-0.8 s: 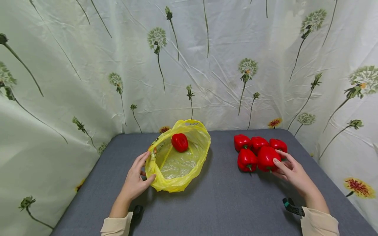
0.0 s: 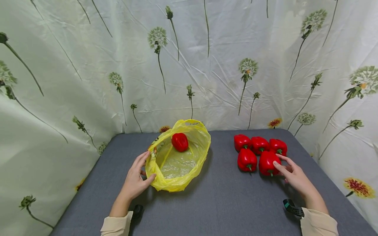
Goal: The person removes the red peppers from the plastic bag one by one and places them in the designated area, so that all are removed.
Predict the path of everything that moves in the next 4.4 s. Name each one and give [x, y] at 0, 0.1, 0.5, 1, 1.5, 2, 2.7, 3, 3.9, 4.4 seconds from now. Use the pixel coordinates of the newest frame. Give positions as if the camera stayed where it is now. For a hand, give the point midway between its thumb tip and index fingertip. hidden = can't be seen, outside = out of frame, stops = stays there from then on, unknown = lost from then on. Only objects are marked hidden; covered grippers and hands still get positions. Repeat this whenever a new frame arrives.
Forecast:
right hand: [275, 160] [275, 160] [274, 161] [273, 162] [272, 162] [273, 162] [274, 162] [274, 163] [260, 142] [228, 135]

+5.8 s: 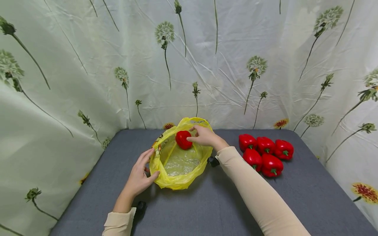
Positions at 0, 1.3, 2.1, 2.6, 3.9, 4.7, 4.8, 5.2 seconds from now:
red bell pepper: [184, 140] [184, 139] [183, 140] [182, 142] [180, 146] [183, 151] stops
right hand: [187, 135] [184, 137] [181, 138] [180, 140] [178, 143] [180, 148] [181, 148] [183, 144]

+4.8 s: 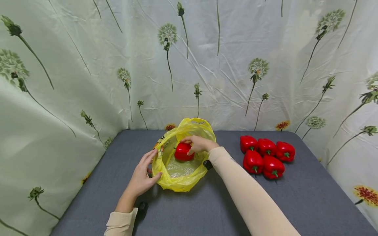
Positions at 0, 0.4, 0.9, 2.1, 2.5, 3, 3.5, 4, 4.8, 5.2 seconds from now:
red bell pepper: [184, 152] [183, 152] [182, 153] [178, 155] [177, 156] [175, 156] [177, 152] [181, 149] [188, 144] [196, 142]
right hand: [182, 149] [184, 144] [186, 149] [179, 151] [178, 152] [174, 152] [174, 147] [176, 143] [185, 137] [196, 135]

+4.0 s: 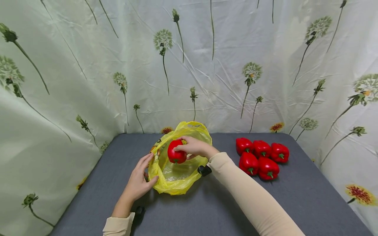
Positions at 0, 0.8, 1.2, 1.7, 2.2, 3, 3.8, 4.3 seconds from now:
red bell pepper: [177, 151] [184, 146] [193, 144] [210, 144] [230, 147] [263, 148] [289, 159] hidden
right hand: [172, 146] [181, 140] [192, 138] [209, 138] [230, 140] [266, 141] [294, 153] unknown

